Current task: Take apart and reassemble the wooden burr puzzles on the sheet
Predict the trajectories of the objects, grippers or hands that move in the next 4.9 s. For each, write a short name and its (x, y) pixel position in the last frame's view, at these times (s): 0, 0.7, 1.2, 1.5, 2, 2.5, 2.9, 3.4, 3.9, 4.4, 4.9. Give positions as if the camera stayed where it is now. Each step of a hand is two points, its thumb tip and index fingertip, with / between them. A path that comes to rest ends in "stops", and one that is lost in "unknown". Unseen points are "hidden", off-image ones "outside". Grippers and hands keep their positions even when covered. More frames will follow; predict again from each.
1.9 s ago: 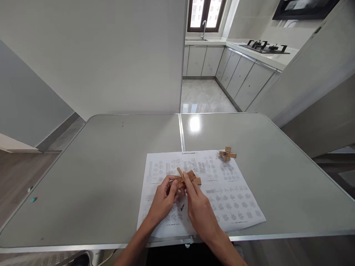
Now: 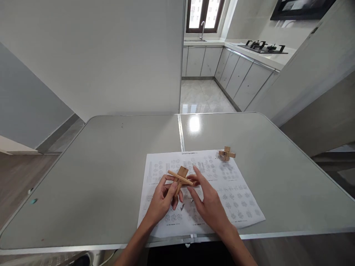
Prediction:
dark wooden flat-slat cross puzzle: (180, 178) (174, 173) (175, 173) (176, 174) (177, 175) (182, 178) (181, 178) (186, 182) (217, 165) (233, 168) (235, 169)
notched dark wooden puzzle slat: (193, 180) (188, 181) (186, 178) (184, 177) (186, 180) (188, 181) (186, 183) hidden hidden hidden hidden
left hand: (178, 182)/(176, 184) (172, 177)/(173, 179) (171, 177)/(175, 178) (172, 177)/(176, 180) (174, 178)/(178, 183) (180, 185)/(183, 192) (176, 182)/(175, 188) (175, 179)/(178, 185) stops
right hand: (191, 187)/(192, 167) (196, 184)/(193, 184) (193, 182)/(187, 176) (191, 179)/(188, 176) (190, 181)/(186, 180) (190, 180)/(189, 177) (188, 182)/(187, 182) (187, 188)/(185, 189) (219, 172)/(216, 173) (234, 173)/(234, 169) (230, 177)/(229, 176)

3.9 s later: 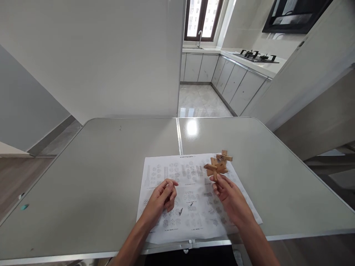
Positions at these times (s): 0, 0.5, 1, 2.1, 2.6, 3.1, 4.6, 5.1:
dark wooden flat-slat cross puzzle: (216, 168) (231, 171) stops
left hand: (174, 181)/(178, 187) (174, 181)/(178, 188) (176, 182)/(178, 188) (172, 177)/(174, 184) stops
right hand: (217, 175)/(215, 176) (232, 176)/(232, 172) (228, 181)/(227, 179) (205, 197)/(202, 202) stops

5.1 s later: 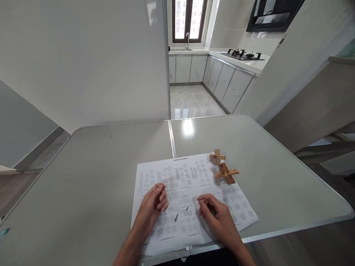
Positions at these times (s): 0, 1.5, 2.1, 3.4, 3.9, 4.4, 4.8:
light wooden block burr puzzle: (217, 157) (216, 156) (188, 183) (186, 206) (183, 205) stops
left hand: (164, 184)/(165, 190) (163, 184)/(164, 190) (168, 188)/(175, 189) (191, 219)/(185, 192) (178, 201)/(186, 193) (175, 200)/(184, 194) (171, 199)/(187, 190)
right hand: (199, 201)/(197, 205) (220, 153)/(222, 159) (195, 183)/(192, 182) (197, 203)/(191, 202) (195, 212)/(189, 204) (193, 212)/(187, 205) (186, 216)/(181, 191)

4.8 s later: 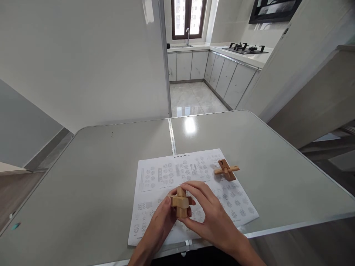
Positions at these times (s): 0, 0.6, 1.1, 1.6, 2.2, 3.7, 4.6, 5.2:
light wooden block burr puzzle: (181, 202) (171, 195) (181, 200) (186, 201) (190, 194) (166, 177) (140, 170) (140, 170)
left hand: (169, 195)/(186, 187) (168, 196)/(169, 182) (181, 204)/(177, 184) (183, 204)/(177, 182) (189, 203)/(188, 177) (171, 184)/(166, 166) (147, 170)/(133, 160) (174, 168)/(177, 164)
right hand: (185, 212)/(179, 188) (195, 200)/(192, 181) (191, 207)/(185, 200) (201, 210)/(198, 211) (204, 183)/(204, 192) (203, 185)/(200, 182) (203, 185)/(199, 184) (206, 181)/(203, 183)

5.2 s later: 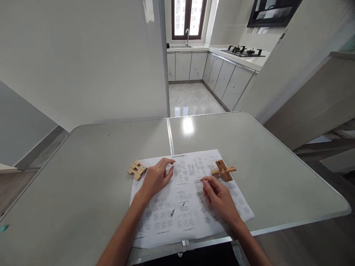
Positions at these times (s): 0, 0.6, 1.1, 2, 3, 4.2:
dark wooden flat-slat cross puzzle: (224, 171) (224, 170) (210, 168) (175, 166) (172, 165) (174, 171)
left hand: (172, 168)/(175, 165) (172, 168)/(175, 167) (174, 168)/(175, 168) (167, 172)/(179, 158) (177, 180)/(170, 154) (180, 190)/(171, 158)
right hand: (203, 182)/(201, 184) (226, 170)/(221, 175) (209, 172)/(208, 185) (177, 173)/(183, 185) (179, 163)/(180, 174) (180, 170)/(181, 178)

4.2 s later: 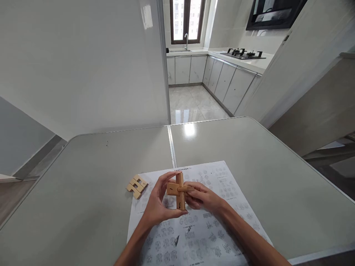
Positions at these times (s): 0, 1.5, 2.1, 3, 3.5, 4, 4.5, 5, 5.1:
dark wooden flat-slat cross puzzle: (179, 190) (180, 188) (178, 186) (177, 185) (177, 185) (178, 185) (175, 184) (173, 181) (172, 180)
notched dark wooden puzzle slat: hidden hidden hidden hidden hidden hidden hidden (182, 171) (187, 165)
left hand: (187, 214)/(176, 175) (189, 210)/(177, 176) (187, 204)/(175, 173) (186, 197)/(174, 172) (185, 199)/(174, 173) (187, 201)/(176, 175) (185, 197)/(171, 172) (183, 194)/(170, 172) (181, 191)/(168, 171)
right hand: (186, 190)/(187, 198) (186, 185)/(183, 193) (185, 185)/(181, 191) (184, 183)/(184, 186) (185, 183)/(185, 187) (186, 182)/(185, 185) (180, 186)/(178, 181) (184, 182)/(180, 174) (188, 177)/(185, 170)

